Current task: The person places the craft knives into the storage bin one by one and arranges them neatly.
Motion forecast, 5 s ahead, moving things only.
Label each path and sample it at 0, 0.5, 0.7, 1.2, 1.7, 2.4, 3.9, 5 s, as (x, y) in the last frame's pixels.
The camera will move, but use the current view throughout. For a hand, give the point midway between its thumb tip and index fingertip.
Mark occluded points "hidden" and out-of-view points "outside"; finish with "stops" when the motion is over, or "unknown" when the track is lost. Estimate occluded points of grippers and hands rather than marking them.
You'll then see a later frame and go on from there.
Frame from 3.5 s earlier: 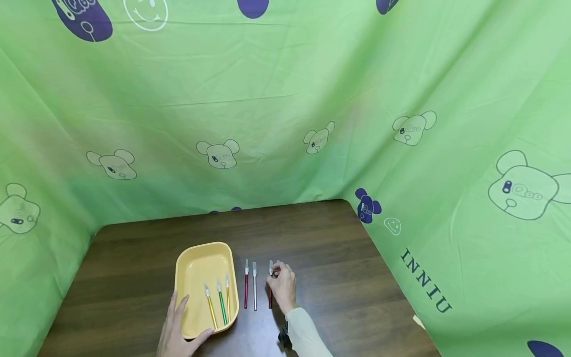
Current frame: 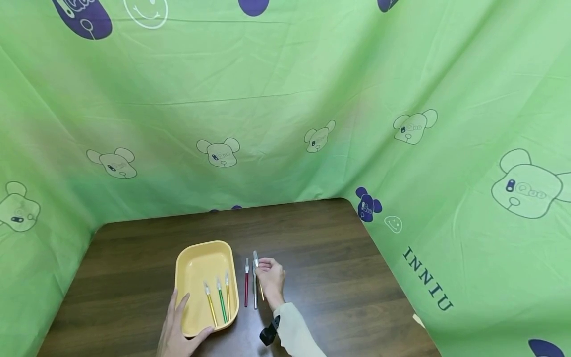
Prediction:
gold craft knife: (259, 276) (243, 277) (239, 278) (226, 284) (212, 292) (205, 300) (193, 311) (193, 311)
right hand: (272, 266) (256, 267) (250, 268) (237, 274) (224, 281) (218, 289) (217, 292) (242, 274)

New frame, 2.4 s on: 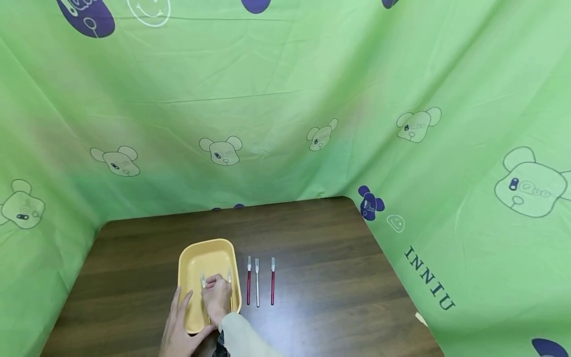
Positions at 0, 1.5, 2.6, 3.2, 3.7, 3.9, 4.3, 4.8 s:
gold craft knife: (207, 297) (195, 308) stops
right hand: (220, 286) (219, 289) (245, 272) (266, 267) (274, 269) (276, 270) (277, 271) (281, 272)

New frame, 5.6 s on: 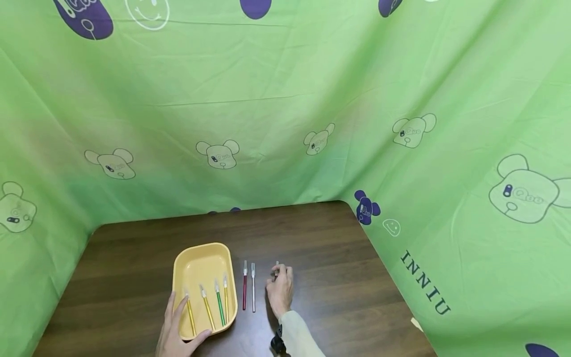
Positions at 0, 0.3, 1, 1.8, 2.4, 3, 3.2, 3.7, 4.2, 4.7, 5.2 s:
red craft knife: (277, 282) (277, 282) (278, 281) (276, 282) (270, 281) (262, 281) (257, 279) (246, 281) (237, 283) (229, 286) (220, 289)
right hand: (287, 277) (291, 275) (291, 272) (289, 272) (283, 269) (274, 268) (269, 267) (258, 267) (249, 269) (240, 271) (233, 274)

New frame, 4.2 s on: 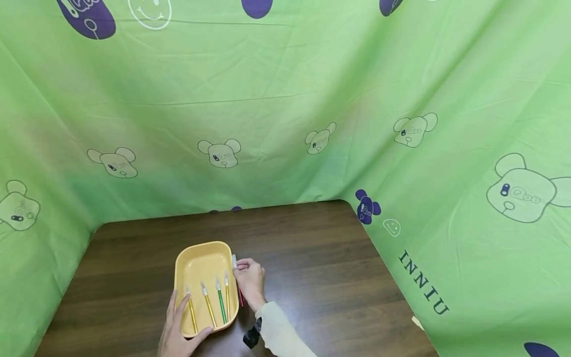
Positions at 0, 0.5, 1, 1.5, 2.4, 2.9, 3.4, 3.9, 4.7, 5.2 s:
red craft knife: (238, 281) (231, 284) (222, 286) (215, 289) (208, 297) (204, 299) (202, 302) stops
right hand: (250, 267) (241, 269) (234, 272) (227, 275) (221, 280) (219, 284) (215, 288) stops

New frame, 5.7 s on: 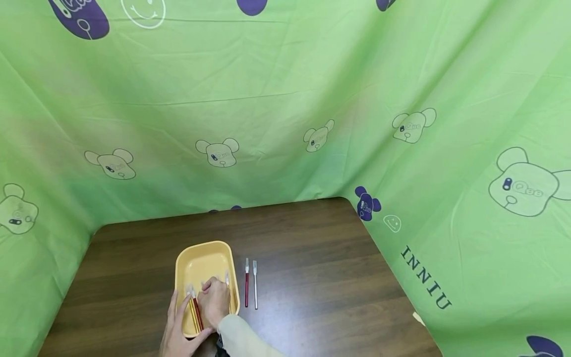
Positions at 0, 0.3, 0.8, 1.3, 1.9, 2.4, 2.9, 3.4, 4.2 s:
right hand: (218, 291) (219, 286) (236, 276) (256, 270) (268, 273) (269, 274) (270, 274) (271, 278) (268, 270)

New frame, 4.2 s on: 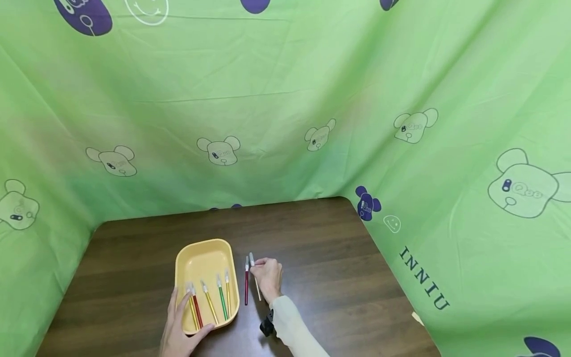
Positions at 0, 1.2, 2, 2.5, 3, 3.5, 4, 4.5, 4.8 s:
silver craft knife: (255, 277) (226, 276) (213, 284) (211, 291) stops
right hand: (268, 268) (239, 265) (226, 272) (222, 276) (222, 280) (225, 280) (224, 278) (222, 274) (227, 269)

